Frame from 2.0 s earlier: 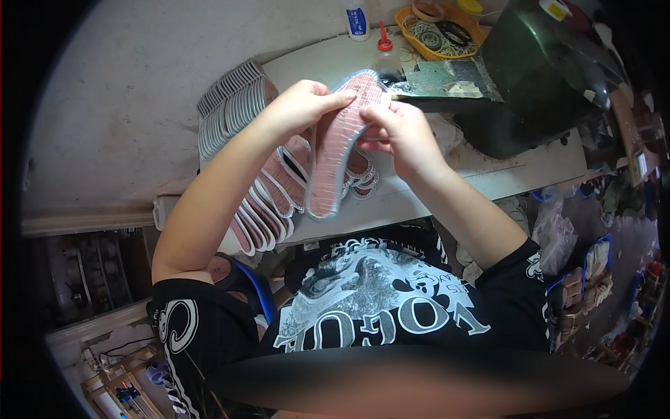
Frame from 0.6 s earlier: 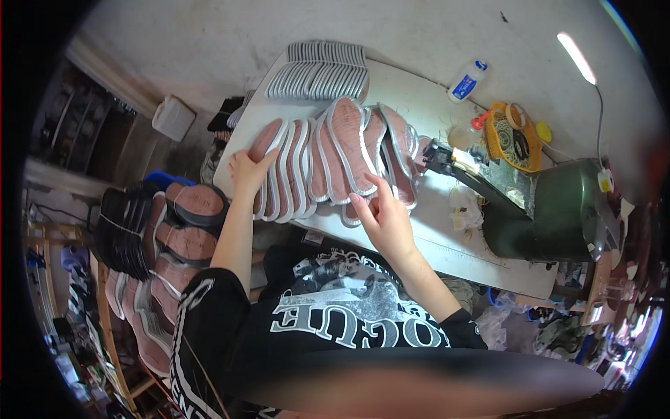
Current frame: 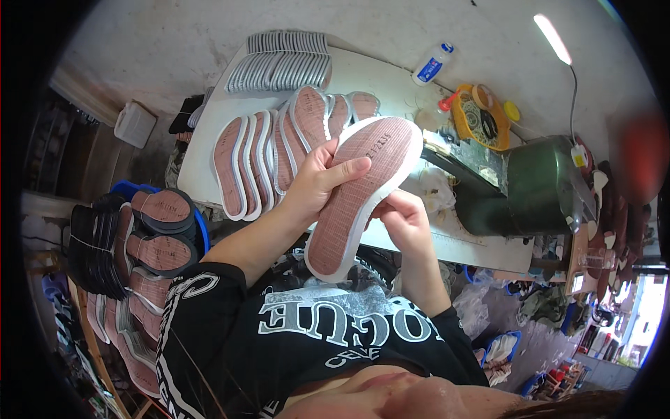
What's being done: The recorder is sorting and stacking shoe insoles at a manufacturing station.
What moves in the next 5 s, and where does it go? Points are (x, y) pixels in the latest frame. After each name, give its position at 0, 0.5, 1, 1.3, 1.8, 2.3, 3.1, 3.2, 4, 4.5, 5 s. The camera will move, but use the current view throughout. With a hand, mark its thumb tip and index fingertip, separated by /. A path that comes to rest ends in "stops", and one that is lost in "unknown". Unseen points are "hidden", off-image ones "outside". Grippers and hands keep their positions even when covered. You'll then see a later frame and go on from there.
pink insole with silver-white edging: (354, 194) (394, 173) (416, 164) (433, 156) (435, 125) (417, 118) (384, 155) (387, 152) (417, 143) (424, 131) (418, 124)
left hand: (366, 159)/(368, 145) (398, 156)/(391, 142) (410, 114)/(409, 109) (422, 107)/(421, 103) (430, 82)/(415, 59) (421, 128)/(409, 113) (421, 137)/(403, 142) (421, 129)/(402, 135) (423, 93)/(398, 104) (422, 126)/(409, 124) (416, 121)/(423, 115)
right hand: (378, 217)/(362, 198) (396, 175)/(392, 184) (436, 167)/(410, 173) (430, 198)/(409, 198) (429, 155)/(407, 155) (440, 141)/(414, 140) (438, 142)/(420, 146) (439, 139)/(423, 145) (424, 162)/(411, 161) (410, 159)/(394, 156) (431, 142)/(409, 138)

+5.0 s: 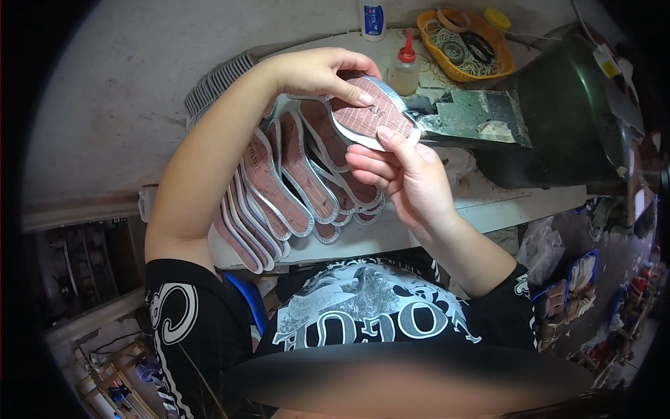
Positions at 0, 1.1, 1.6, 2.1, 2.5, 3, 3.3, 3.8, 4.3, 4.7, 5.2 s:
pink insole with silver-white edging: (366, 113) (391, 160) (319, 151) (282, 163) stops
pink insole with silver-white edging: (236, 241) (236, 241) (236, 241) (202, 238) (271, 250) (337, 205) (376, 173) (398, 143) (386, 124) (374, 116) (375, 111)
left hand: (366, 105)/(378, 87) (387, 140)/(354, 157) (235, 103)/(264, 103) (233, 218)/(201, 222) (258, 211)/(250, 168) (343, 167)/(326, 141) (357, 110)/(353, 103) (376, 79)/(374, 75) (386, 117)/(389, 83) (374, 116)/(360, 94) (377, 114)/(357, 96)
right hand: (391, 128)/(366, 133) (403, 190)/(386, 185) (349, 189)/(339, 187) (334, 213)/(334, 207) (331, 242)/(321, 228) (362, 193)/(368, 200) (414, 129)/(389, 146) (410, 191)/(391, 197) (392, 142)/(369, 153) (400, 125)/(372, 134) (397, 131)/(368, 141)

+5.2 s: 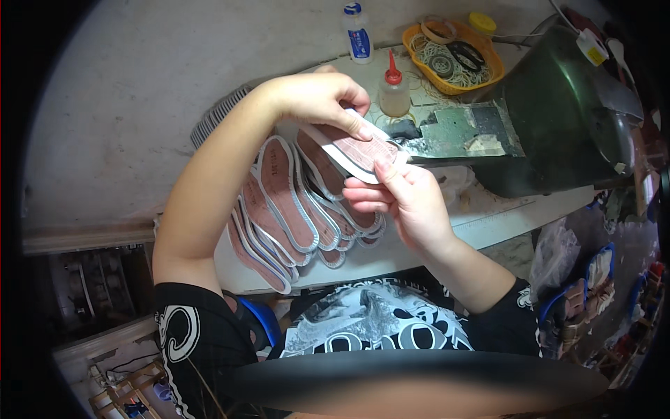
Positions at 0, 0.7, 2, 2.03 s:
pink insole with silver-white edging: (354, 144) (312, 191) (365, 169) (362, 166)
left hand: (363, 140)/(345, 124) (361, 143)/(343, 155) (369, 147)/(365, 132) (368, 147)/(363, 133)
right hand: (381, 158)/(357, 169) (385, 144)/(362, 157) (380, 173)/(368, 173) (375, 192)/(364, 185)

